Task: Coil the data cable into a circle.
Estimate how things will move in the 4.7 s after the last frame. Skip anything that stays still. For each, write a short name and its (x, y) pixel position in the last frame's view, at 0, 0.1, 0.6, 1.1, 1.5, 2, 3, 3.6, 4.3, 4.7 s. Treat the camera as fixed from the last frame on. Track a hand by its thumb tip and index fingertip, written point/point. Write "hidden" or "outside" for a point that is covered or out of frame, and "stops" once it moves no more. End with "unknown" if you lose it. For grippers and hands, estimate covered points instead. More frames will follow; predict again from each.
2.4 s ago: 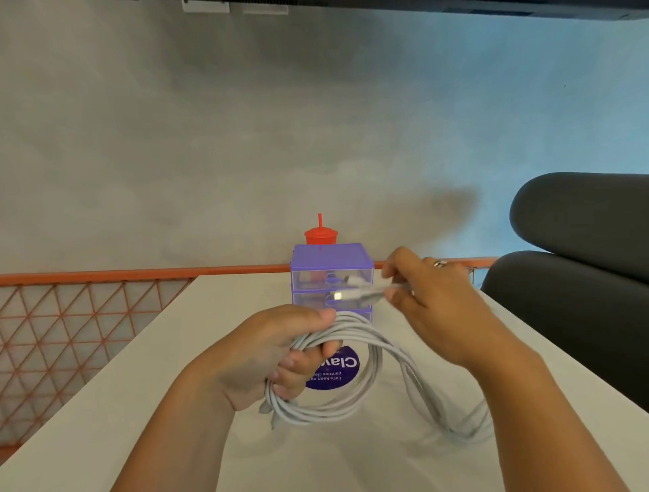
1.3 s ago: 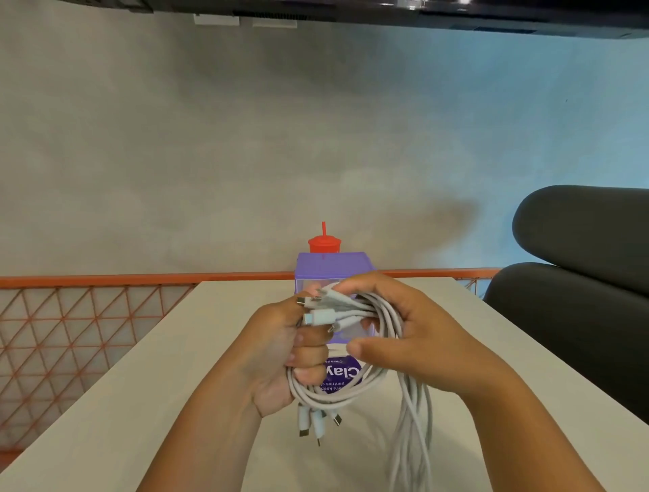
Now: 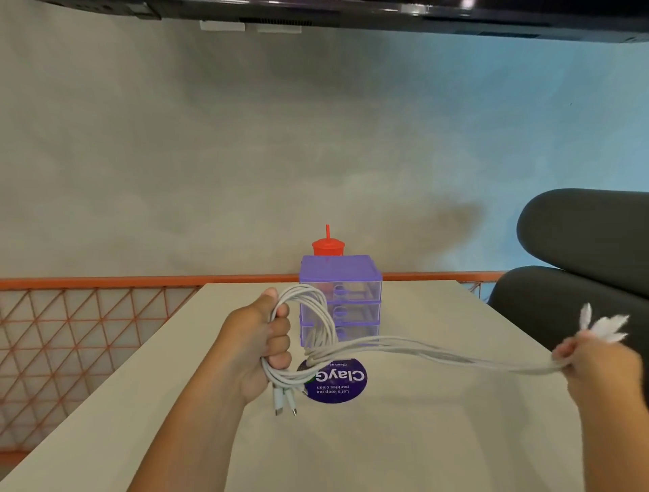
bundle of white data cables: (322, 350) (330, 352) (363, 363) (387, 348) (363, 389) (374, 379) (360, 327) (318, 309) (343, 317) (332, 390)
left hand: (275, 285)/(285, 313) (285, 287)/(294, 315) (332, 291)/(337, 329) (365, 305)/(353, 363) (352, 291)/(316, 337) (362, 293)/(327, 339) (321, 271)/(308, 320) (257, 251)/(259, 300) (309, 278)/(292, 325) (331, 283)/(314, 327)
right hand: (577, 338)/(570, 337) (532, 363)/(561, 372) (361, 295)/(338, 287) (367, 301)/(356, 318) (344, 328)/(322, 295) (349, 329)/(337, 315) (351, 341)/(341, 298) (336, 351)/(328, 359) (386, 366)/(369, 322) (344, 310)/(324, 269)

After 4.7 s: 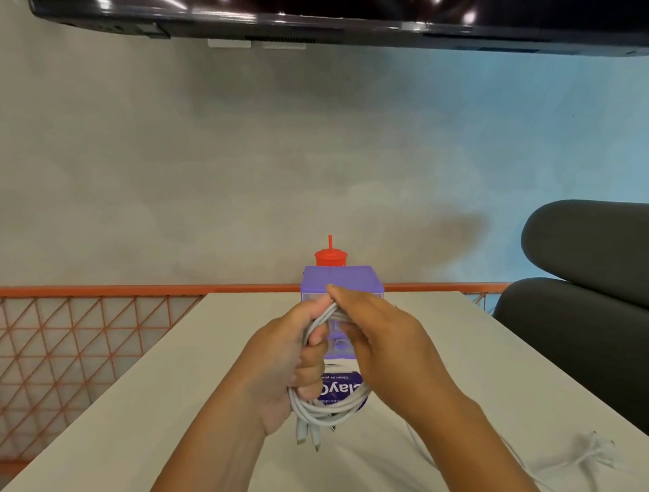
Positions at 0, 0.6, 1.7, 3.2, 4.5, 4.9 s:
bundle of white data cables: (330, 406) (371, 389) (358, 309) (352, 413) (335, 304) (354, 384)
left hand: (330, 296)/(312, 341) (348, 313)/(323, 356) (305, 284)/(317, 318) (349, 313)/(352, 326) (299, 323)/(323, 339) (327, 319)/(312, 325)
right hand: (343, 323)/(323, 282) (347, 319)/(330, 333) (403, 286)/(392, 273) (332, 354)/(346, 346) (352, 307)/(366, 352) (356, 312)/(350, 347)

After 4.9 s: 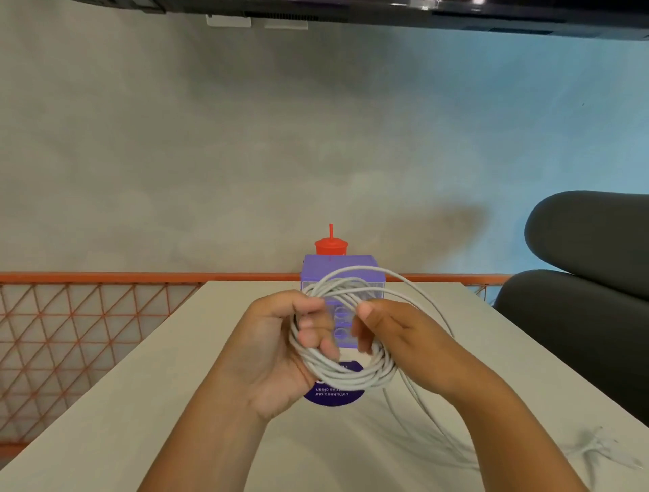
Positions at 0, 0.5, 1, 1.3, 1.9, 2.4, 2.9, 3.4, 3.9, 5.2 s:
bundle of white data cables: (355, 373) (394, 366) (421, 450) (395, 415) (380, 411) (375, 381) (373, 371) (388, 403) (383, 402) (299, 357)
left hand: (327, 305)/(312, 312) (390, 351)/(361, 376) (433, 429)/(375, 445) (403, 386)/(348, 414) (351, 327)/(328, 368) (324, 272)/(333, 348) (304, 270)/(328, 335) (389, 323)/(342, 371) (352, 321)/(351, 362) (266, 310)/(259, 345)
right hand: (357, 300)/(351, 336) (426, 250)/(413, 266) (458, 356)/(459, 362) (469, 397)/(474, 405) (357, 317)/(347, 338) (366, 303)/(355, 348) (345, 287)/(345, 346) (393, 283)/(365, 314) (370, 346)/(367, 335) (501, 373)/(501, 368)

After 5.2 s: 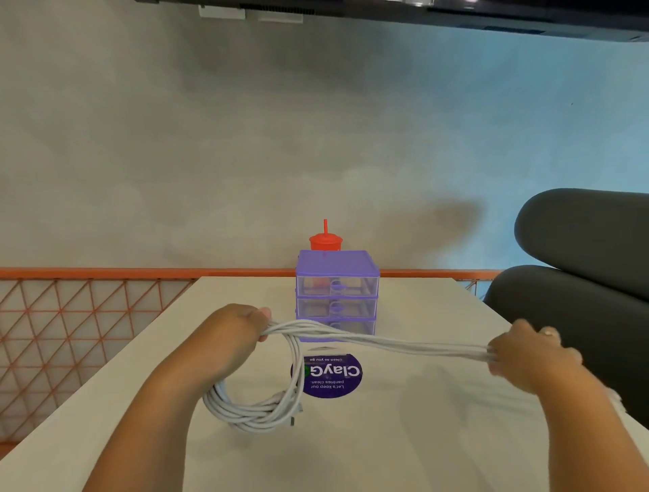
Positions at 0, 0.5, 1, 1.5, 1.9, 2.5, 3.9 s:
bundle of white data cables: (296, 350) (325, 391) (335, 429) (321, 427) (321, 433) (329, 417) (323, 409)
left hand: (264, 304)/(258, 338) (307, 332)/(294, 361) (317, 347)/(312, 369) (285, 352)/(287, 367) (301, 349)/(299, 371) (322, 341)/(305, 366) (343, 361)/(314, 388)
right hand: (492, 364)/(491, 359) (484, 342)/(452, 295) (330, 369)/(327, 360) (321, 383)/(311, 360) (320, 378)/(311, 366) (333, 353)/(322, 350) (380, 388)/(387, 404)

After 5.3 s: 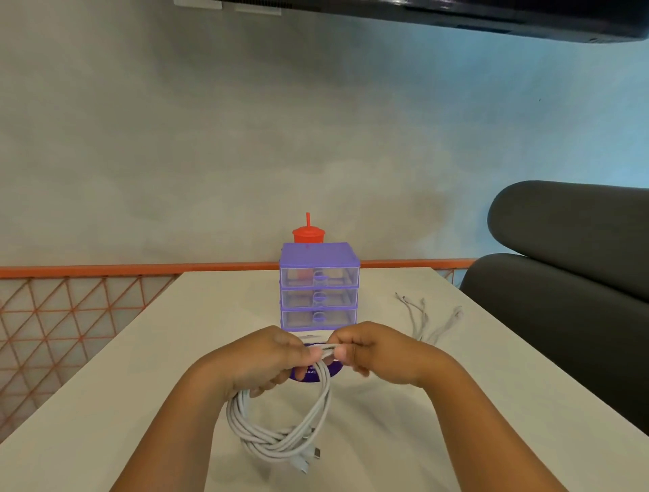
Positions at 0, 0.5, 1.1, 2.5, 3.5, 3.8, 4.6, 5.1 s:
bundle of white data cables: (317, 408) (346, 391) (346, 349) (368, 331) (373, 388) (339, 345) (258, 294) (255, 294)
left hand: (330, 349)/(299, 376) (349, 319)/(329, 352) (309, 284)/(311, 317) (325, 280)/(325, 309) (375, 318)/(353, 354) (313, 275)/(302, 311) (191, 243)/(195, 271) (188, 242)/(193, 271)
right hand: (328, 349)/(328, 364) (341, 308)/(353, 347) (356, 284)/(353, 284) (365, 366)/(365, 369) (352, 315)/(353, 313) (356, 317)/(368, 337) (443, 344)/(438, 341) (452, 347)/(447, 337)

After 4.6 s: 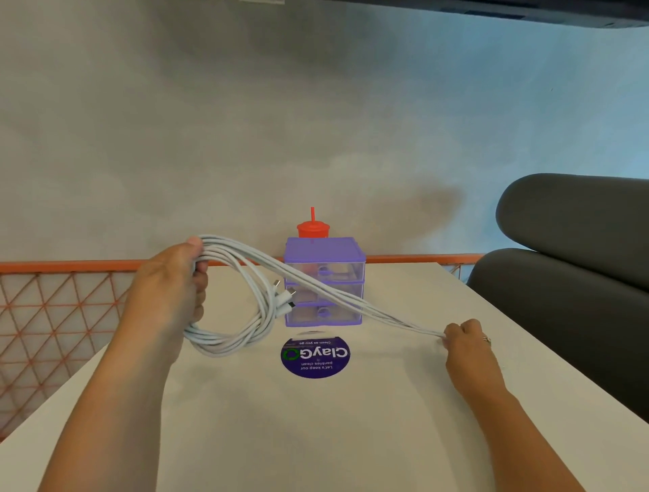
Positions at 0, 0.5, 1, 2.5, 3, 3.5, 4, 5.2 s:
bundle of white data cables: (262, 289) (259, 289) (302, 292) (391, 299) (335, 307) (335, 272) (339, 328) (342, 358)
left hand: (193, 237)/(198, 266) (190, 236)/(195, 265) (241, 235)/(243, 263) (323, 251)/(336, 288) (323, 265)/(343, 289) (322, 260)/(346, 276) (320, 277)/(313, 310) (318, 285)/(304, 319)
right hand: (451, 341)/(446, 338) (461, 344)/(455, 333) (408, 298)/(405, 298) (355, 316)/(335, 324) (346, 356)/(303, 293) (340, 333)/(312, 304) (386, 279)/(395, 267) (400, 292)/(401, 277)

